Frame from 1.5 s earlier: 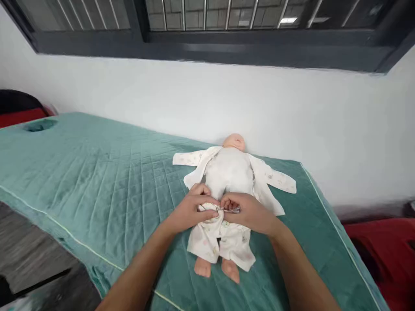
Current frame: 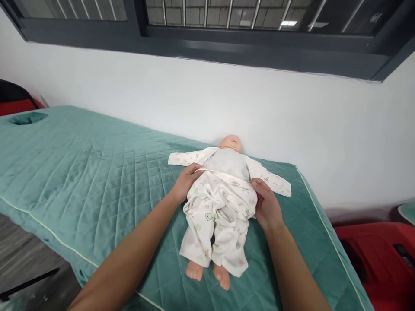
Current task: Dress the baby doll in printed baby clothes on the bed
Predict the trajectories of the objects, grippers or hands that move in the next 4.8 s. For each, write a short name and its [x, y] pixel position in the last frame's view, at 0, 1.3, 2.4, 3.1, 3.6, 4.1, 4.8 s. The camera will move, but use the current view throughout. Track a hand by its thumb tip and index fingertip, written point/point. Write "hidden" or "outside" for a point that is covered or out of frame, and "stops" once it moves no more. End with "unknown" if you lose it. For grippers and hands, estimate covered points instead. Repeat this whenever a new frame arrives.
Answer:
right hand: [253, 182]/[253, 184] [242, 191]/[244, 188] [240, 190]/[237, 184] [240, 184]/[236, 177] [246, 186]/[244, 182] [244, 177]/[246, 178] [238, 169]/[245, 175]

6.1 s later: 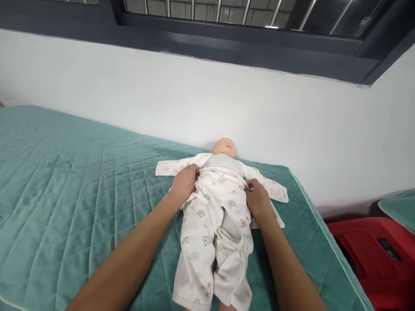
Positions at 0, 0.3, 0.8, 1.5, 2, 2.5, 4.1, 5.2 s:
left hand: [194, 176]/[197, 176] [195, 185]/[200, 182] [205, 183]/[213, 176] [209, 186]/[213, 173] [213, 188]/[214, 184] [210, 178]/[211, 184] [202, 179]/[203, 179] [209, 164]/[212, 162]
right hand: [246, 189]/[246, 189] [242, 192]/[243, 194] [236, 188]/[235, 183] [242, 190]/[237, 183] [235, 192]/[234, 184] [233, 187]/[232, 178] unknown

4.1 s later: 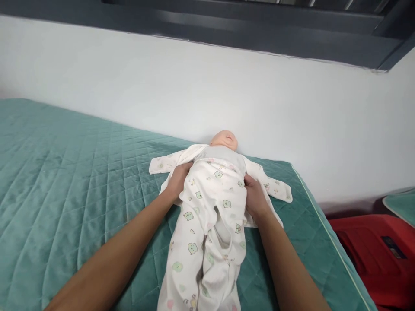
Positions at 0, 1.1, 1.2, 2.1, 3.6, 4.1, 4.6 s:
printed baby pants: [209, 230] [205, 230] [205, 229] [208, 218] [205, 220] [208, 221] [207, 217]
left hand: [199, 175]/[199, 174] [206, 159]/[209, 157] [210, 163]/[213, 160] [212, 151]/[210, 151] [195, 169]/[196, 165] [193, 170]/[195, 167] [192, 170]/[195, 170]

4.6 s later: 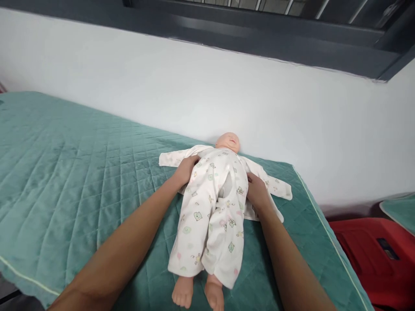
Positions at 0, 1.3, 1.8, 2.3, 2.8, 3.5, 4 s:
printed baby pants: [213, 211] [211, 205] [207, 214] [213, 204] [215, 215] [215, 222] [214, 220]
baby doll: [220, 175] [221, 195] stops
left hand: [200, 166]/[202, 166] [173, 286]/[178, 281] [149, 298]/[156, 282] [212, 279]/[218, 275] [212, 286]/[221, 286] outside/[239, 302] outside/[231, 306]
right hand: [243, 180]/[238, 177] [200, 276]/[193, 273] outside [234, 280]/[226, 272] outside/[239, 310] outside outside

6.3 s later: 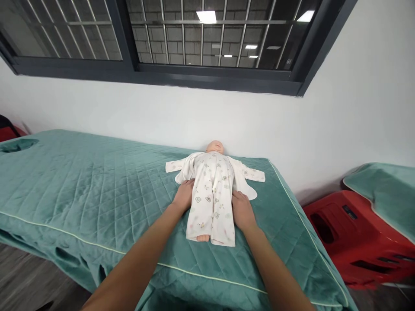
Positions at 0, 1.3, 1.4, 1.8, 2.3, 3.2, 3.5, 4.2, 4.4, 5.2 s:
printed baby shirt: [237, 175] [236, 177] [235, 177] [235, 175] [220, 167] [215, 174] [214, 179] stops
left hand: [199, 188]/[201, 188] [180, 177]/[180, 178] [174, 176]/[175, 178] [176, 174]/[179, 176] [186, 163]/[183, 162] [205, 151]/[207, 158] [210, 153]/[213, 153] [213, 151]/[214, 153] [212, 154]/[213, 152] [213, 157]/[215, 154]
right hand: [230, 199]/[226, 200] [246, 189]/[250, 191] [250, 189]/[251, 193] [255, 182]/[252, 180] [217, 191]/[220, 198] [219, 153]/[220, 157] [215, 156]/[218, 159] [218, 153]/[215, 152] [216, 153]/[215, 153] [216, 154]/[216, 158]

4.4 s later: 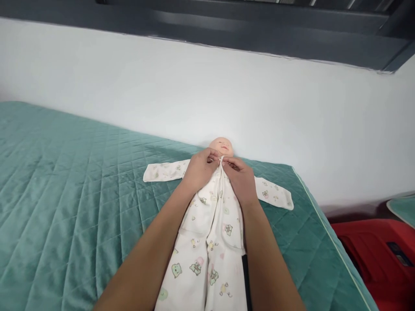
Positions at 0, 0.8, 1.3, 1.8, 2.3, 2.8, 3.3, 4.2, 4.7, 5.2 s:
left hand: [217, 162]/[220, 159] [218, 166]/[221, 163] [217, 167]/[224, 165] [214, 162]/[221, 162] [213, 164]/[224, 160] [209, 164]/[221, 160] [215, 177]/[220, 177] [221, 179]/[221, 182] [217, 182]/[220, 182] [218, 182]/[216, 179]
right hand: [224, 163]/[222, 161] [224, 163]/[222, 168] [226, 160]/[228, 171] [223, 164]/[220, 166] [227, 165]/[225, 163] [224, 168]/[217, 168] [218, 188]/[221, 186] [226, 181]/[223, 178] [214, 188]/[219, 181] [213, 190]/[217, 175]

